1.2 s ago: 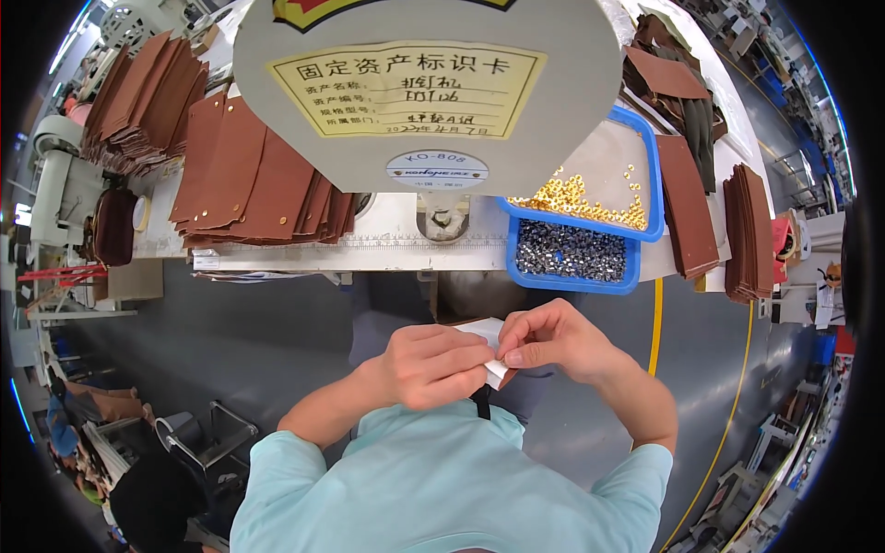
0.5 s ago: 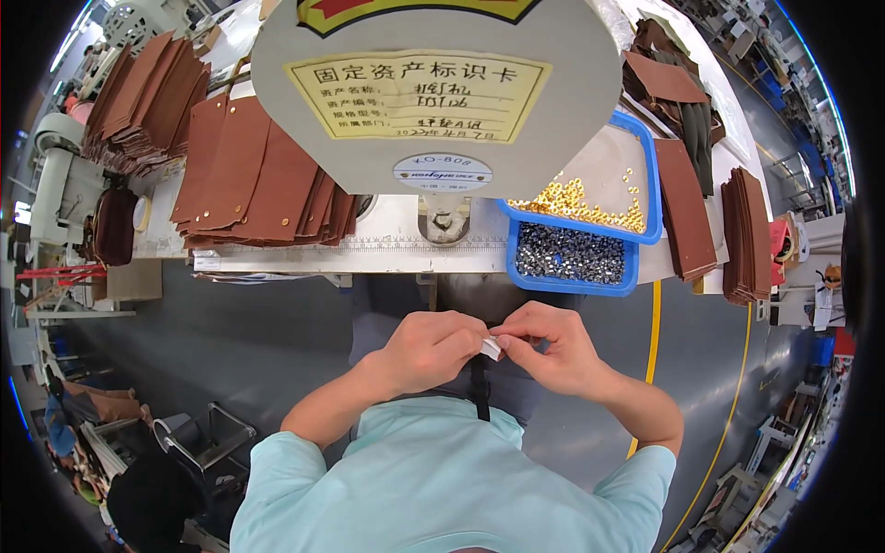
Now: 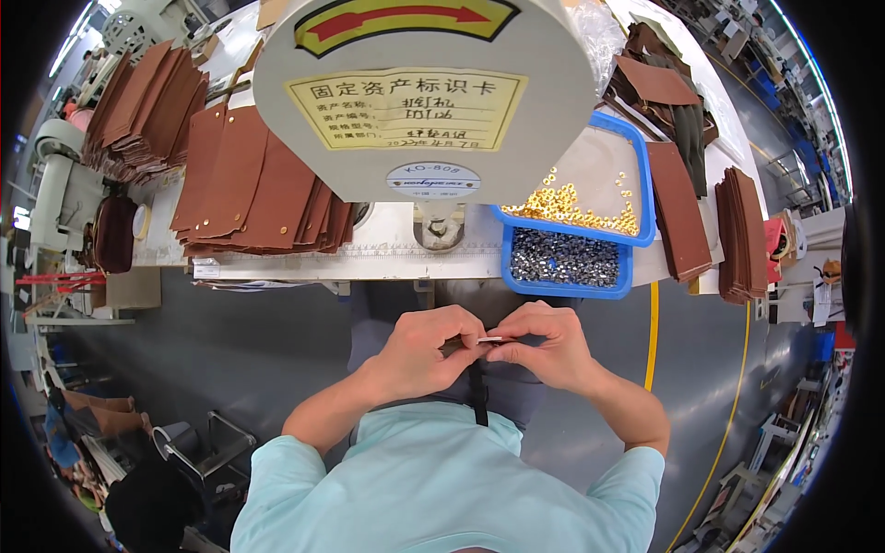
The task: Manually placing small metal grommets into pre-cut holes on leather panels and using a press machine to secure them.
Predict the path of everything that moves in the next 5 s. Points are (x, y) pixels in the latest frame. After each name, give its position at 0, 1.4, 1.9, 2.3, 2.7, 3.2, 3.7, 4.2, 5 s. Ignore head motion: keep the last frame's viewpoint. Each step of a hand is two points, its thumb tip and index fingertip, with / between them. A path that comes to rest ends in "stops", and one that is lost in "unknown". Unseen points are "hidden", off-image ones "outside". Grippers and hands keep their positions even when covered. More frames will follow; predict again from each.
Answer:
brown leather panel with white backing: (480, 341) (475, 336) (496, 352) (493, 341) (478, 330) (484, 332) (494, 337) (480, 327) (497, 355)
left hand: (482, 353)/(470, 343) (415, 310)/(408, 286) (436, 393)/(448, 354) (480, 323)/(487, 312) (467, 285)/(481, 267) (479, 295)/(492, 275) (488, 324)/(495, 302) (491, 341)/(496, 331) (483, 362)/(493, 359)
right hand: (491, 359)/(494, 339) (535, 367)/(531, 343) (540, 338)/(539, 326) (568, 213)/(566, 201) (579, 193)/(577, 190) (522, 293)/(517, 284) (505, 311)/(511, 297) (551, 262)/(548, 252) (544, 304)/(540, 296)

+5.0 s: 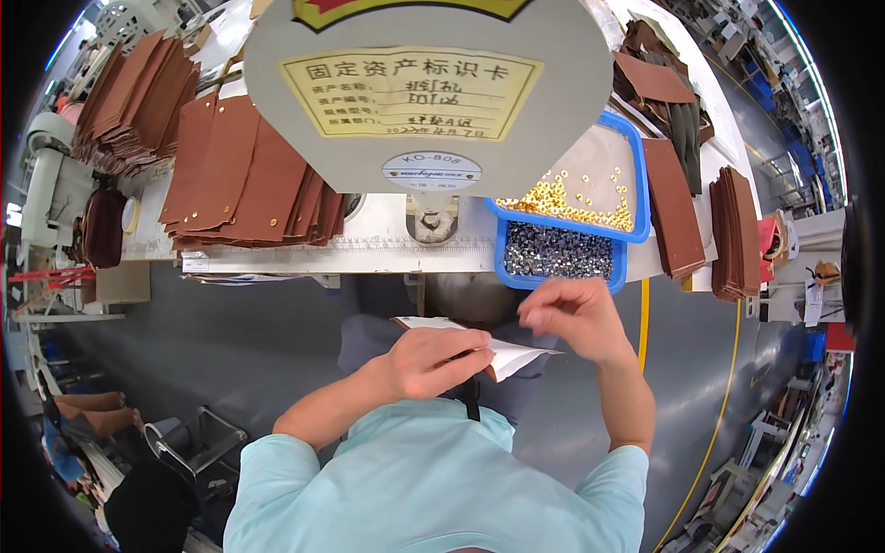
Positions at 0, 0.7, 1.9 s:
brown leather panel with white backing: (491, 350) (471, 345) (482, 349)
right hand: (539, 298)/(535, 289) (504, 371)/(498, 365) (491, 366)/(492, 352)

